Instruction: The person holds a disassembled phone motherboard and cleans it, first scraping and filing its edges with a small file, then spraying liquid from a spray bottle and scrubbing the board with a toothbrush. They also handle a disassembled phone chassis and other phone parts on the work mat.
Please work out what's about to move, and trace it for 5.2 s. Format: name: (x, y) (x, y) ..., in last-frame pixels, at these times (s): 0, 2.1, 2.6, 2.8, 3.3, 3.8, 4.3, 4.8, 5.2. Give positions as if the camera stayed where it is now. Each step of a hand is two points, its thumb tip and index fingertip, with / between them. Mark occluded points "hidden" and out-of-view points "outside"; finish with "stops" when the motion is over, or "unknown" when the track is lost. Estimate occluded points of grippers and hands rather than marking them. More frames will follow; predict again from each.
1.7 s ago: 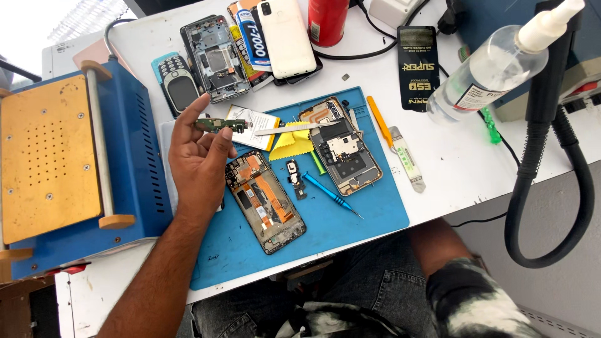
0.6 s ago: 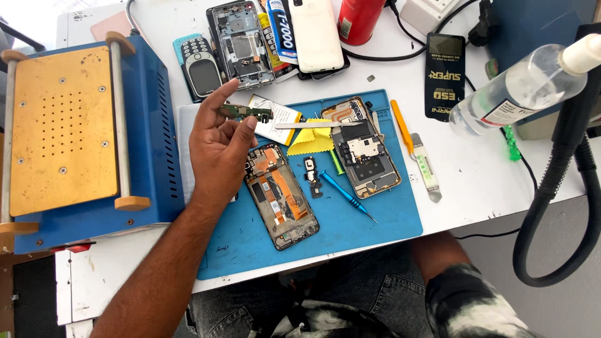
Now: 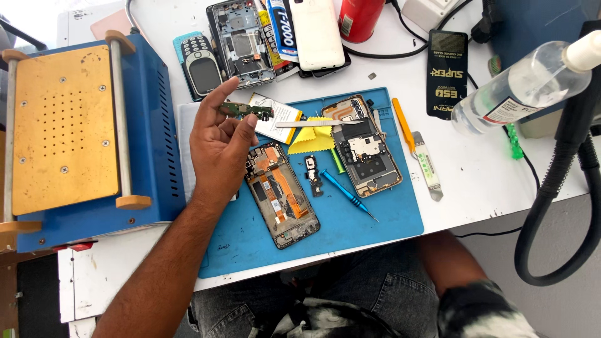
small green circuit board: (246, 111) (277, 112) (285, 117) (285, 124) (287, 116) (282, 111) stops
blue precision screwdriver: (348, 194) (348, 194) (348, 194) (348, 194) (348, 194) (348, 194) (348, 194) (311, 95) (313, 90)
left hand: (254, 118)/(232, 81) (279, 122)/(272, 90) (266, 114)/(272, 94) (265, 115)/(272, 101) (273, 122)/(276, 102) (277, 126)/(271, 95) (273, 121)/(276, 103) (280, 130)/(267, 85) (281, 130)/(271, 93)
right hand: (377, 170)/(381, 150) (423, 88)/(424, 49) (281, 131)/(277, 108) (291, 137)/(285, 117) (294, 129)/(285, 96) (304, 127)/(306, 113) (328, 157)/(337, 154) (319, 93)/(322, 58) (314, 98)/(333, 42)

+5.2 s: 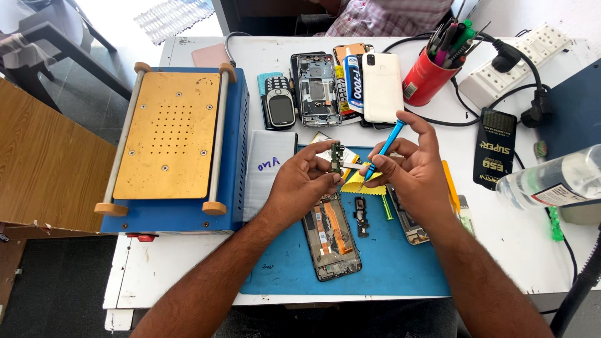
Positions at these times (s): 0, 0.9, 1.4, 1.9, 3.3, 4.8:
small green circuit board: (336, 159) (328, 149) (329, 149) (330, 150) (341, 170) (344, 173)
blue precision screwdriver: (382, 152) (382, 139) (368, 153) (382, 155) stops
clear spray bottle: (555, 183) (555, 183) (555, 183) (555, 183) (579, 183) (362, 266)
left hand: (337, 178)/(332, 143) (322, 164)/(331, 156) (325, 163)/(335, 160) (324, 164)/(334, 161) (337, 187)/(338, 155) (342, 187)/(348, 155)
right hand: (377, 158)/(401, 113) (384, 153)/(386, 133) (384, 152)/(379, 149) (405, 144)/(388, 137) (568, 182)/outside (350, 235)/(368, 170)

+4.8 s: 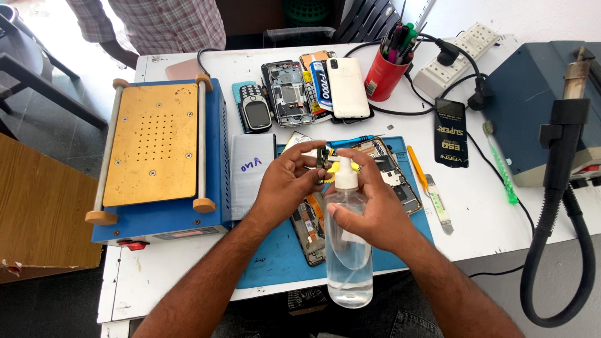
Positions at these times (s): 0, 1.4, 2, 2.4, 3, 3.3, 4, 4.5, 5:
small green circuit board: (322, 160) (322, 167) (325, 164) (324, 167) (325, 167) (317, 172) (327, 173) (317, 166) (323, 163)
clear spray bottle: (347, 239) (352, 251) (345, 261) (346, 252) (346, 238) (350, 242) stops
left hand: (322, 172)/(324, 144) (319, 170)/(329, 151) (320, 168)/(326, 164) (324, 173)/(327, 171) (321, 171)/(329, 165) (321, 173)/(331, 164) (321, 179)/(328, 167) (310, 182)/(323, 153) (312, 167)/(324, 154)
right hand: (333, 210)/(342, 152) (335, 213)/(341, 159) (325, 222)/(330, 171) (327, 215)/(333, 162) (332, 200)/(340, 155) (335, 202)/(344, 156) (333, 212)/(339, 163) (330, 207)/(335, 159) (328, 205)/(333, 159)

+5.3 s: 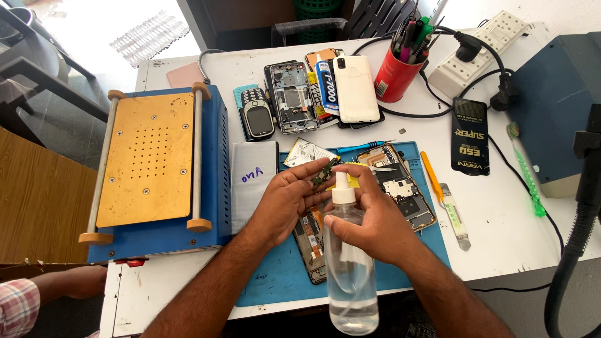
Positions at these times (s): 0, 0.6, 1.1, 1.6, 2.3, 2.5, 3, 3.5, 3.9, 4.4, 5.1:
small green circuit board: (323, 174) (324, 178) (329, 177) (327, 184) (329, 186) (331, 186) (333, 176) (330, 180) (324, 188) (331, 171) (325, 164)
clear spray bottle: (350, 261) (356, 259) (363, 262) (370, 274) (367, 274) (367, 272) (366, 268) (355, 267) (358, 262) (410, 252) (527, 181)
left hand: (313, 179)/(328, 161) (324, 187)/(331, 167) (325, 184)/(332, 173) (328, 192)/(335, 164) (331, 193)/(332, 151) (332, 194)/(334, 153) (325, 182)/(336, 170) (320, 182)/(334, 169) (325, 187)/(337, 178) (319, 180)/(330, 162) (311, 173)/(318, 159)
right hand: (331, 220)/(338, 169) (335, 214)/(344, 166) (348, 217)/(355, 166) (350, 240)/(347, 179) (349, 237)/(354, 181) (350, 235)/(353, 178) (348, 224)/(356, 175) (340, 222)/(346, 174) (345, 213)/(353, 168) (411, 215)/(440, 160) (534, 160)/(596, 150)

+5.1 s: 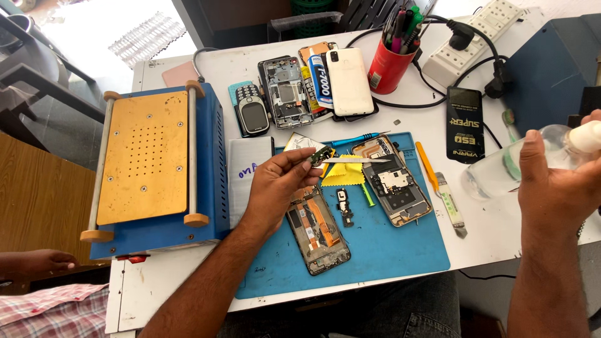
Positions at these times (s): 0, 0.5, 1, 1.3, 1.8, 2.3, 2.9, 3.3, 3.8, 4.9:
small green circuit board: (320, 156) (311, 151) (319, 160) (321, 166) (326, 177) (326, 178) (304, 158) (269, 141) (274, 146) hidden
phone chassis with bronze rim and silver shield: (393, 181) (393, 181) (393, 181) (393, 181) (394, 182) (400, 179) (412, 179) (414, 180) (413, 181) (403, 193)
blue T-7000 glue tube: (321, 81) (321, 81) (321, 81) (321, 81) (321, 81) (321, 81) (321, 81) (321, 81) (321, 81) (316, 68)
left hand: (306, 165)/(313, 151) (302, 160)/(303, 141) (307, 166)/(311, 152) (292, 160)/(300, 147) (310, 180)/(321, 172) (312, 180)/(323, 174) (290, 161)/(300, 153) (257, 149)/(263, 132) (262, 152)/(273, 140) (329, 207)/(346, 201)
right hand: (528, 144)/(588, 131) (527, 189)/(599, 181) (471, 206)/(474, 196) (458, 220)/(460, 210) (393, 232)/(425, 195) (397, 226)/(433, 191) (403, 228)/(444, 195) (425, 219)/(454, 188) (414, 212)/(440, 176) (320, 93)/(316, 80)

